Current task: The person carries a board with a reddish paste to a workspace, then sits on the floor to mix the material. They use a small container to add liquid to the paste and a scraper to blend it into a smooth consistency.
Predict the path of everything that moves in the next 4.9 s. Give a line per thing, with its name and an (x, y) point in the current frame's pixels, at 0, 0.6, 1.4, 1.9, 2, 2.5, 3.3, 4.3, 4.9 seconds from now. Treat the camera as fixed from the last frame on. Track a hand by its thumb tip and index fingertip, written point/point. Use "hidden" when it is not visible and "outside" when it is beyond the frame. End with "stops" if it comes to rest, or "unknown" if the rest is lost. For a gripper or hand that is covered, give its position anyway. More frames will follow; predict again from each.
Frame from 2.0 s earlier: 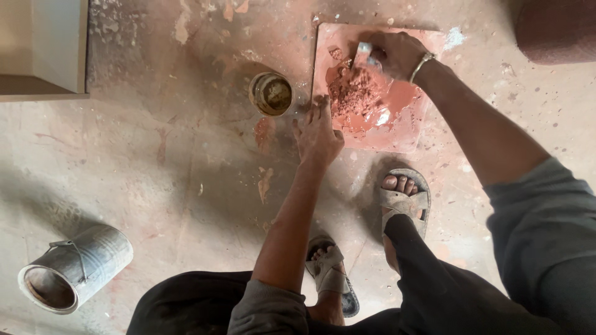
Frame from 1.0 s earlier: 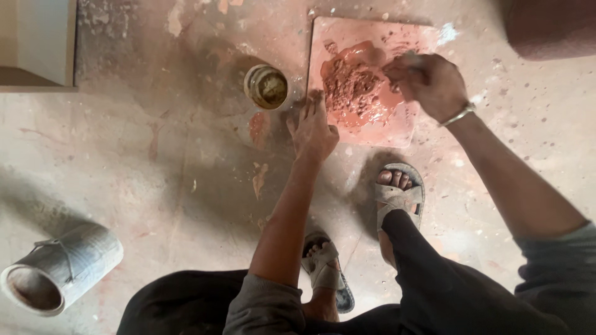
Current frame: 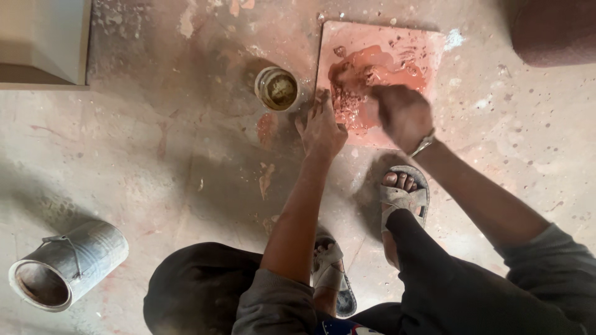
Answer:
metal scraper: (372, 93) (367, 84) (394, 131) (395, 132) (395, 131) (387, 126) (394, 79) (367, 78) (362, 74)
left hand: (339, 126)/(324, 87) (338, 124)/(315, 82) (338, 126)/(319, 84) (338, 127)/(319, 84) (338, 127)/(320, 84) (336, 125)/(319, 83) (333, 124)/(311, 80) (336, 123)/(315, 79) (336, 125)/(315, 83)
right hand: (382, 95)/(370, 85) (378, 96)/(362, 88) (401, 131)/(400, 126) (402, 132)/(403, 128) (401, 128)/(402, 124) (389, 122)/(392, 118) (393, 77)/(397, 66) (375, 94)/(366, 68) (382, 84)/(365, 64)

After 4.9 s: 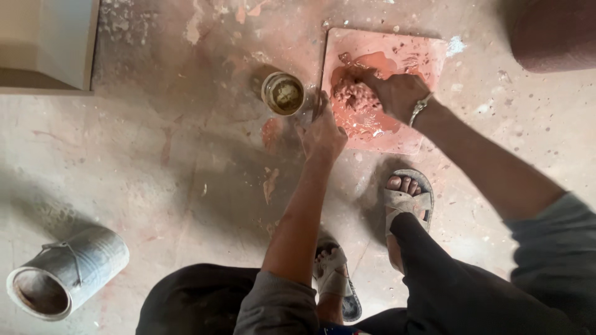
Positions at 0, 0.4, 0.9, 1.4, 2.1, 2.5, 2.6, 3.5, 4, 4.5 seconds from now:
metal scraper: (365, 78) (379, 77) (381, 60) (337, 36) (360, 64) (342, 34) (329, 43) (360, 74) (330, 46) (324, 76)
left hand: (340, 129)/(319, 87) (340, 127)/(320, 85) (339, 128)/(321, 87) (341, 133)/(319, 90) (336, 134)/(323, 96) (330, 141)/(308, 102) (331, 143)/(307, 103) (327, 141)/(307, 98) (326, 143)/(306, 109) (327, 146)/(303, 112)
right hand: (385, 88)/(368, 69) (391, 81)/(394, 81) (393, 52)/(395, 52) (331, 22)/(319, 19) (374, 75)/(365, 69) (338, 25)/(335, 19) (325, 32)/(314, 23) (367, 89)/(364, 75) (324, 33)/(309, 21) (315, 72)/(304, 64)

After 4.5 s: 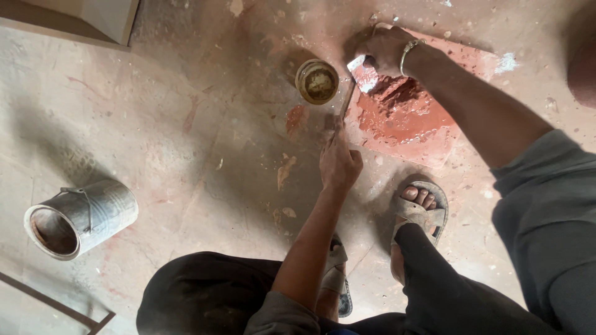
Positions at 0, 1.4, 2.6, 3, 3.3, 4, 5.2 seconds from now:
metal scraper: (364, 73) (380, 100) (378, 110) (397, 119) (405, 118) (441, 146) (479, 119)
left hand: (353, 145)/(336, 106) (354, 141)/(337, 99) (356, 140)/(342, 102) (356, 141)/(343, 105) (360, 141)/(349, 105) (379, 139)/(368, 97) (370, 136)/(361, 96)
right hand: (356, 67)/(347, 56) (381, 113)/(376, 115) (378, 126)/(366, 126) (418, 146)/(405, 145) (417, 136)/(404, 134) (447, 143)/(447, 136) (484, 115)/(485, 109)

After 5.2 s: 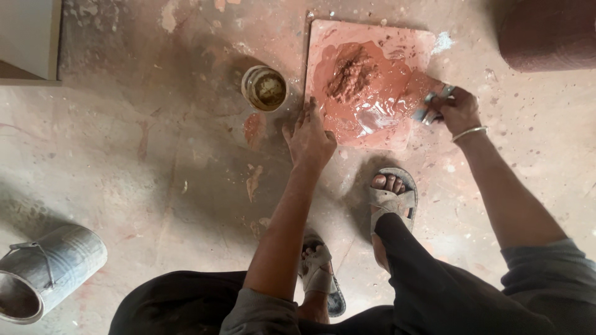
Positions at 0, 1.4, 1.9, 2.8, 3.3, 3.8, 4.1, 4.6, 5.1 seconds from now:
metal scraper: (426, 97) (350, 78) (398, 124) (344, 96) (341, 82) (352, 77) (410, 63) (428, 93) (380, 99)
left hand: (326, 130)/(310, 92) (323, 131)/(307, 95) (323, 130)/(306, 94) (321, 133)/(305, 98) (324, 131)/(307, 97) (326, 129)/(307, 95) (326, 127)/(307, 92) (337, 124)/(318, 87) (330, 126)/(311, 88)
right hand: (429, 93)/(429, 86) (355, 98)/(340, 84) (404, 118)/(403, 117) (348, 112)/(338, 100) (347, 91)/(342, 76) (348, 77)/(355, 71) (410, 54)/(403, 47) (424, 89)/(423, 87) (378, 88)/(380, 81)

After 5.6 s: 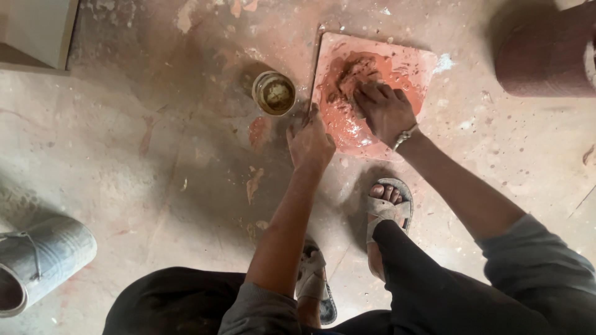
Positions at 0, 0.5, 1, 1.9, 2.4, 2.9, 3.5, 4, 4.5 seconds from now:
metal scraper: (358, 84) (409, 105) (372, 126) (366, 69) (362, 80) (354, 95) (353, 75) (336, 72) (330, 79)
right hand: (368, 106)/(355, 87) (410, 93)/(406, 88) (374, 117)/(380, 110) (367, 83)/(365, 68) (360, 78)/(354, 66) (351, 95)/(356, 86) (352, 74)/(342, 62) (335, 79)/(323, 62) (335, 81)/(323, 72)

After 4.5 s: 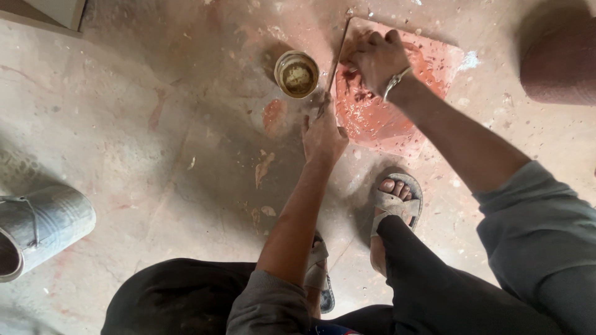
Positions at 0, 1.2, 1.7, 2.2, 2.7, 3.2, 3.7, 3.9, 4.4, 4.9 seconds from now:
metal scraper: (352, 67) (345, 101) (352, 117) (353, 115) (379, 100) (431, 106) (431, 139) (415, 136) (432, 113) (416, 88)
left hand: (338, 128)/(325, 88) (331, 134)/(314, 94) (333, 136)/(323, 103) (336, 137)/(326, 102) (338, 142)/(326, 104) (350, 138)/(339, 102) (354, 137)/(343, 101) (352, 138)/(343, 102) stops
right hand: (358, 69)/(346, 59) (353, 110)/(349, 111) (365, 137)/(356, 136) (367, 122)/(355, 123) (409, 128)/(399, 130) (441, 112)/(432, 99) (438, 137)/(435, 137) (419, 132)/(419, 129) (444, 117)/(441, 104) (419, 83)/(420, 72)

